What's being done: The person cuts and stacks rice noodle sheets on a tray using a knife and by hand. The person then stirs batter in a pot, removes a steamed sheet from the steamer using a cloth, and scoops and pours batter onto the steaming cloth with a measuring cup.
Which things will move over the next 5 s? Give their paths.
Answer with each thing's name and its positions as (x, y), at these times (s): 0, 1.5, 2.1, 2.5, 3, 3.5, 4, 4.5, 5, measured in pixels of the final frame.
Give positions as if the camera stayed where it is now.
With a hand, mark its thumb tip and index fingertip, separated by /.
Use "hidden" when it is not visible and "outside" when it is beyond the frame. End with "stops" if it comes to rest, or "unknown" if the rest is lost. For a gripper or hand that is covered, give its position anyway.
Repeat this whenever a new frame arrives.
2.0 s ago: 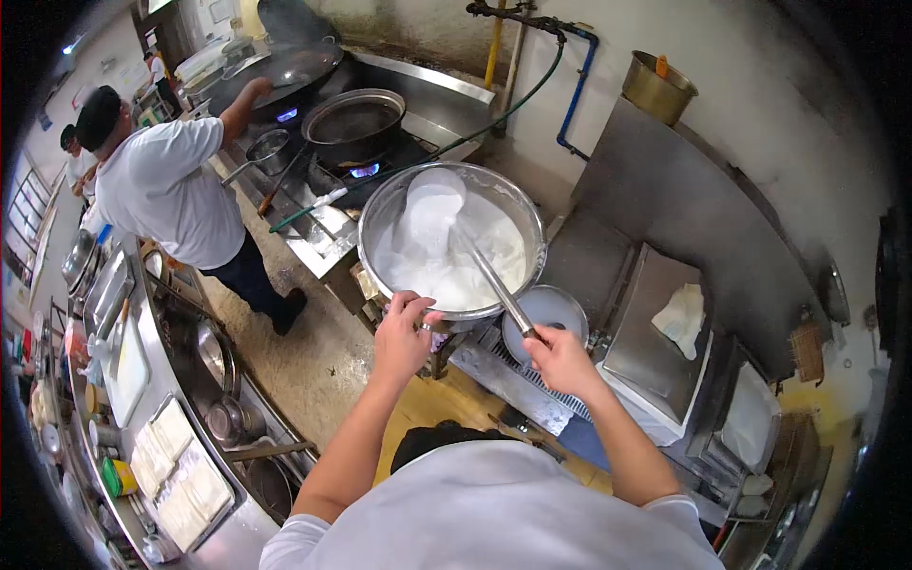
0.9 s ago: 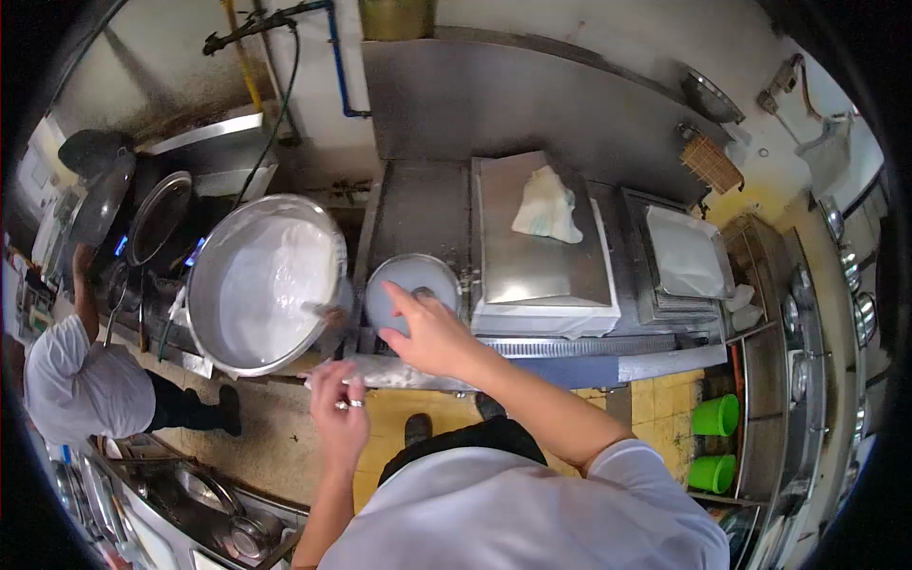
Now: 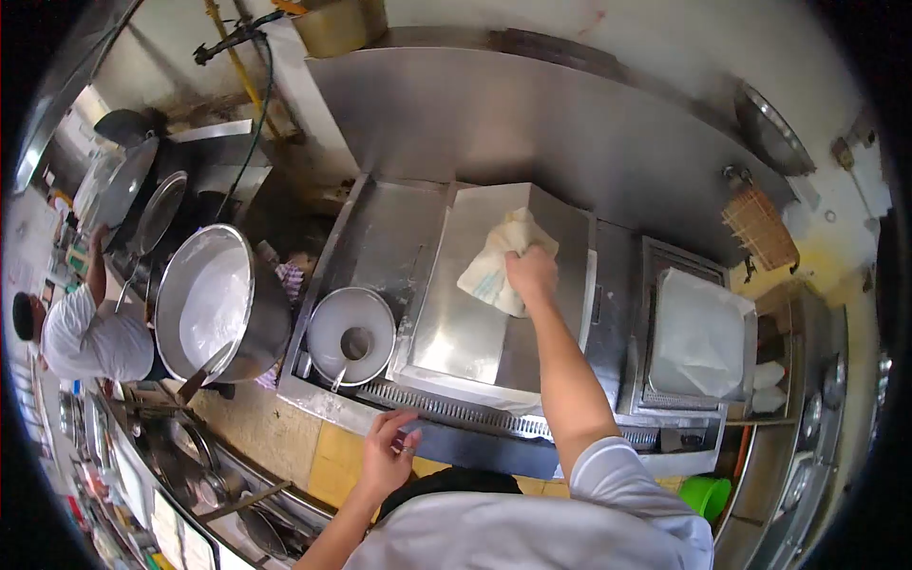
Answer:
square steel steamer lid: (499, 285) outside outside outside stops
cream towel with blue stripes: (506, 262) outside outside stops
left hand: (416, 435)/(415, 417) outside outside outside outside outside outside (537, 499)/(534, 484) (566, 436)/(562, 421)
right hand: (511, 254)/(527, 258) outside outside outside outside outside outside (562, 509)/(563, 500) (664, 374)/(665, 369)

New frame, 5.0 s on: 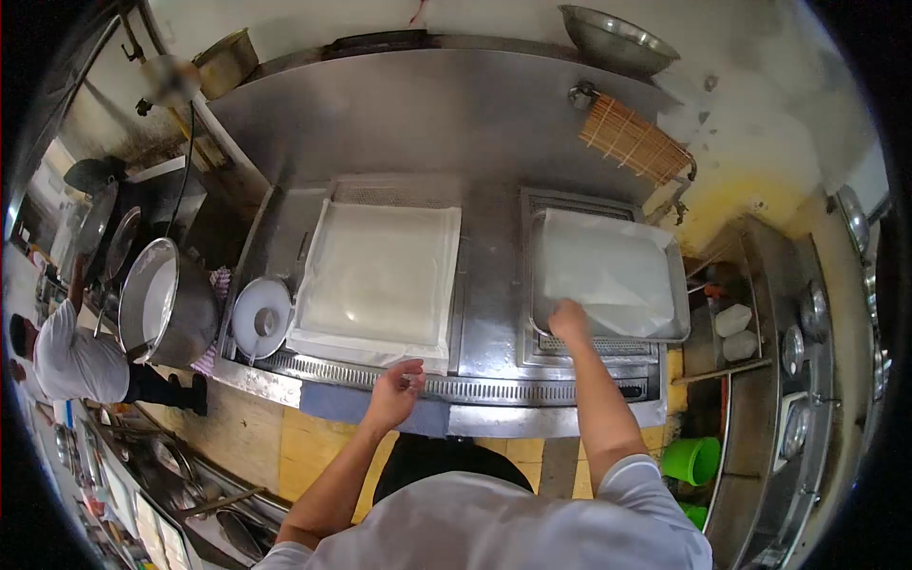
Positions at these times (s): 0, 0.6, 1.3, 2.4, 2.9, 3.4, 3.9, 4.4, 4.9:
white steaming cloth with rice noodle sheet: (379, 278) (379, 278) (378, 277) outside outside outside outside stops
left hand: (421, 378)/(419, 364) (304, 224)/(302, 223) (304, 202)/(305, 198) unknown
right hand: (553, 316)/(557, 311) (471, 215)/(476, 214) (464, 211)/(467, 209) unknown

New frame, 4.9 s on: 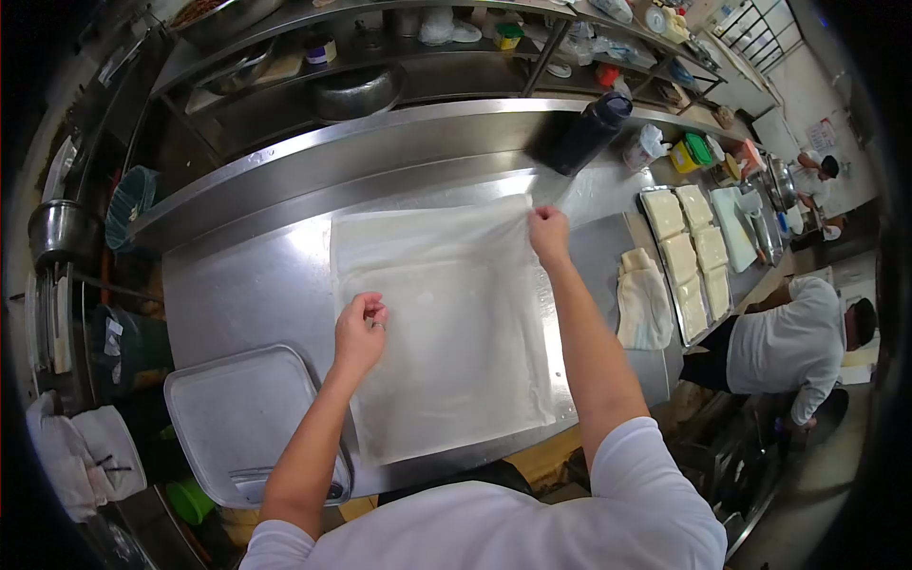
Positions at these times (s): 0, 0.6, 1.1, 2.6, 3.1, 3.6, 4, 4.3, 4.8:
white steaming cloth with rice noodle sheet: (442, 328) (439, 329) (438, 323) (434, 363) (425, 363) (423, 370) (436, 370) (442, 373) (451, 363)
left hand: (385, 313)/(379, 299) (435, 278)/(420, 245) (335, 257)/(315, 231) (351, 372)/(351, 360) (338, 363)/(338, 350) (322, 255)/(292, 238) (364, 386)/(355, 369) (372, 395)/(366, 384) (412, 372)/(415, 358)
right hand: (534, 211)/(535, 215) (460, 255)/(477, 233) (509, 225)/(519, 197) (426, 259)/(445, 200) (370, 283)/(371, 227) (428, 296)/(451, 258) (474, 388)/(487, 362) (492, 382)/(491, 355) (533, 356)/(534, 350)

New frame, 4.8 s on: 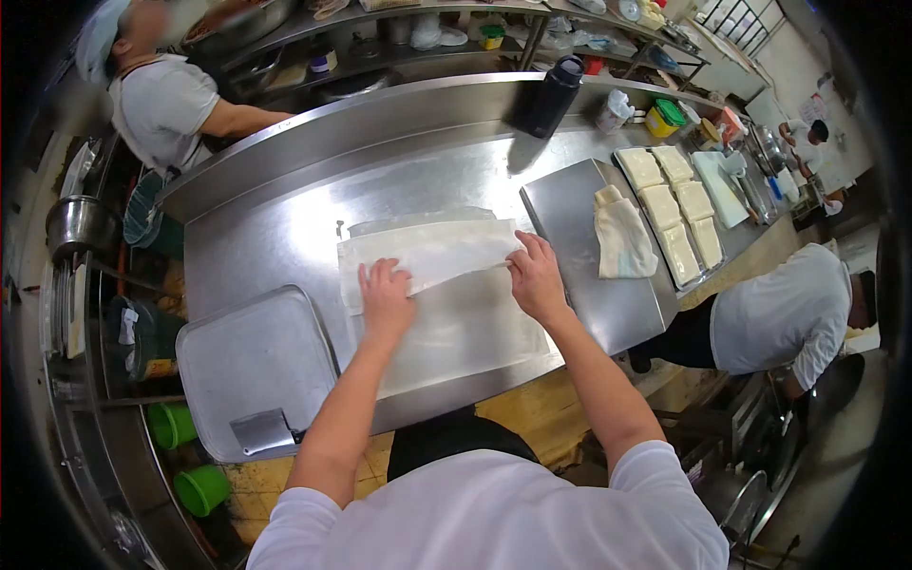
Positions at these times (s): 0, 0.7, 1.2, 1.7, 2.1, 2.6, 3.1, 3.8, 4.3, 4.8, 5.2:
white steaming cloth with rice noodle sheet: (442, 292) (453, 336) (453, 336) (453, 336) (453, 336) hidden hidden hidden hidden hidden hidden
left hand: (404, 293)/(407, 278) (467, 437)/(467, 412) (497, 517)/(516, 506) outside outside outside outside outside outside unknown
right hand: (513, 267)/(512, 261) (541, 435)/(546, 414) (507, 527)/(523, 517) outside outside outside outside outside outside unknown

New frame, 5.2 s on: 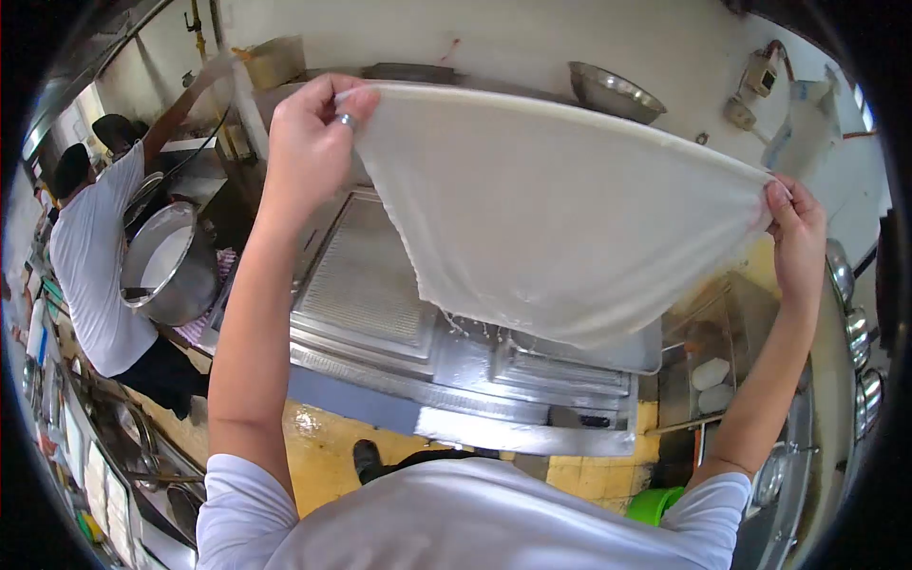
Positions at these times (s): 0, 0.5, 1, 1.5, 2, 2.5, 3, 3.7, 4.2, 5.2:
wet white steaming cloth: (556, 214) (323, 209) (265, 220) (344, 334) (366, 308) (382, 287) (376, 280) (367, 281) (364, 267) (382, 292)
left hand: (367, 94)/(369, 95) (177, 122)/(192, 122) (147, 147)/(155, 140) (276, 276)/(278, 272) (308, 234)/(308, 232) (331, 202)/(332, 201) (330, 197)/(327, 187) (327, 210)/(335, 200) (315, 225)/(323, 210) (313, 344)/(312, 331)
right hand: (772, 182)/(760, 178) (536, 131)/(538, 137) (437, 164)/(451, 169) (431, 316)/(431, 319) (450, 271)/(456, 271) (467, 235)/(473, 236) (420, 232)/(439, 231) (328, 209)/(332, 209) (295, 291)/(302, 289) (447, 235)/(468, 221)

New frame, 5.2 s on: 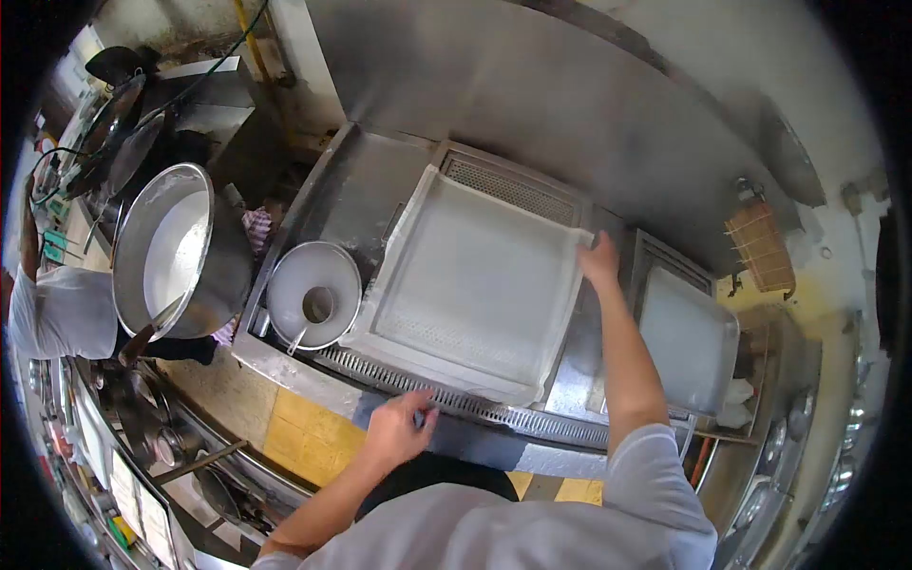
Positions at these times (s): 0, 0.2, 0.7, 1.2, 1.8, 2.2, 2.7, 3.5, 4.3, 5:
long-handled metal ladle: (154, 325) (154, 325) (154, 325) (154, 325) (154, 325) (154, 325) (154, 325) (189, 253) (182, 287) (186, 291)
left hand: (434, 414)/(429, 394) (429, 432)/(423, 416) (415, 420)/(412, 404) (358, 412)/(357, 394) (377, 442)/(374, 422) (323, 471)/(316, 454) (178, 464)/(167, 449) (139, 345)/(141, 338) stops
right hand: (580, 246)/(604, 231) (578, 229)/(601, 214) (544, 365)/(579, 330) (420, 320)/(418, 327) (538, 382)/(541, 378) (358, 452)/(356, 437) (154, 441)/(139, 429) (167, 279)/(174, 276) (166, 332)/(163, 310) (152, 306)/(155, 310)

